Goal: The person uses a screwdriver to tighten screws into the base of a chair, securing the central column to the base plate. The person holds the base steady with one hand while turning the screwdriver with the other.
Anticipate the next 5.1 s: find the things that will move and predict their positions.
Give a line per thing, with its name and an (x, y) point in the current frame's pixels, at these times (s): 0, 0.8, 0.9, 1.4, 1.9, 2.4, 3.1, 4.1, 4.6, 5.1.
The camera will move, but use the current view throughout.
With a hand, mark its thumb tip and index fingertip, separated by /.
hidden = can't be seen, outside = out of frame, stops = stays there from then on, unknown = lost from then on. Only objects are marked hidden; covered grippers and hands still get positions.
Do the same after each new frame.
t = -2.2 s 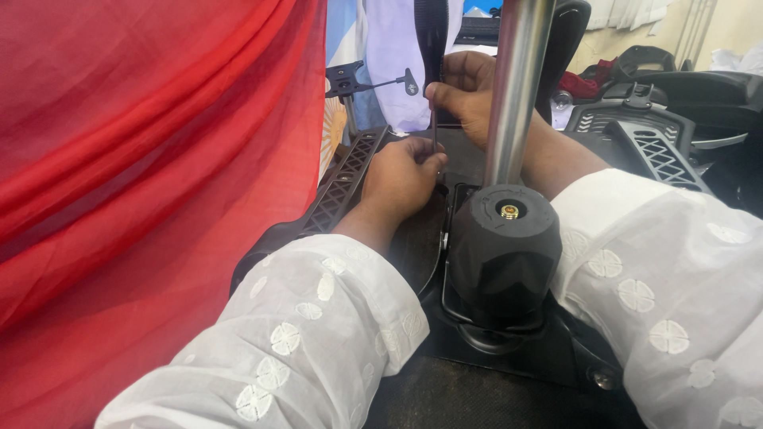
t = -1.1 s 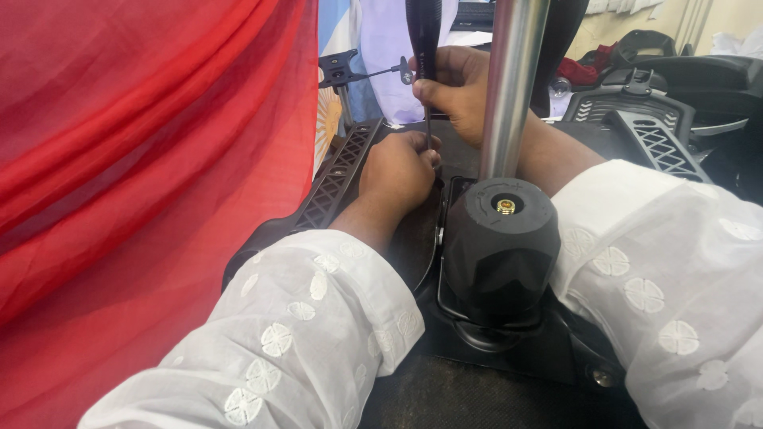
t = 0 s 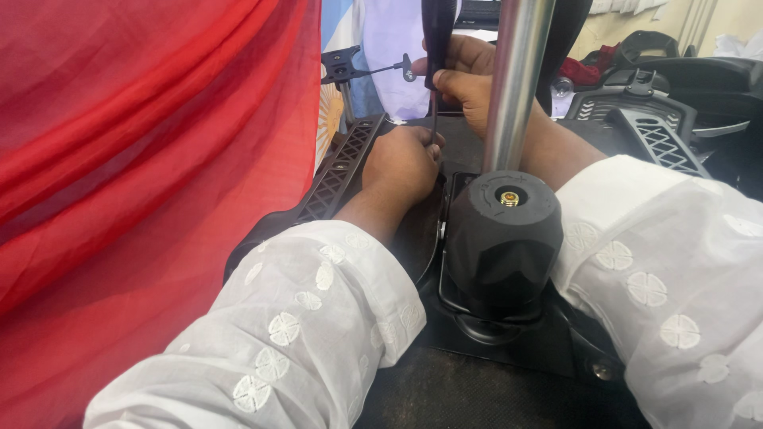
right hand: (437, 75)/(425, 52) (421, 84)/(437, 65) (420, 85)/(437, 66) (426, 81)/(437, 61) (424, 80)/(435, 59) (428, 78)/(427, 54) (425, 77)/(435, 58) (431, 82)/(423, 57) (427, 79)/(425, 63) (427, 77)/(434, 62)

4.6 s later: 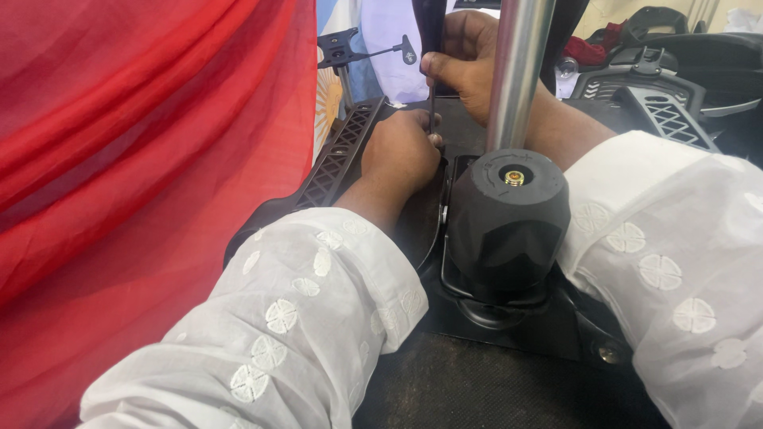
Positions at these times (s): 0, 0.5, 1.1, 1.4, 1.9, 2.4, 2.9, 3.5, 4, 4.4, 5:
black-handled screwdriver: (432, 36) (450, 34) (452, 36) (436, 36) (428, 38) (441, 38) (429, 38) (429, 38) (450, 36) (443, 37) (435, 35)
left hand: (436, 140)/(434, 122) (436, 138)/(434, 129) (435, 137)/(435, 127) (440, 136)/(431, 125) (440, 138)/(434, 125) (439, 137)/(437, 119) (432, 135)/(435, 119) (432, 122)/(436, 103) (437, 112)/(441, 103) (437, 116)/(439, 108) (435, 118)/(438, 112)

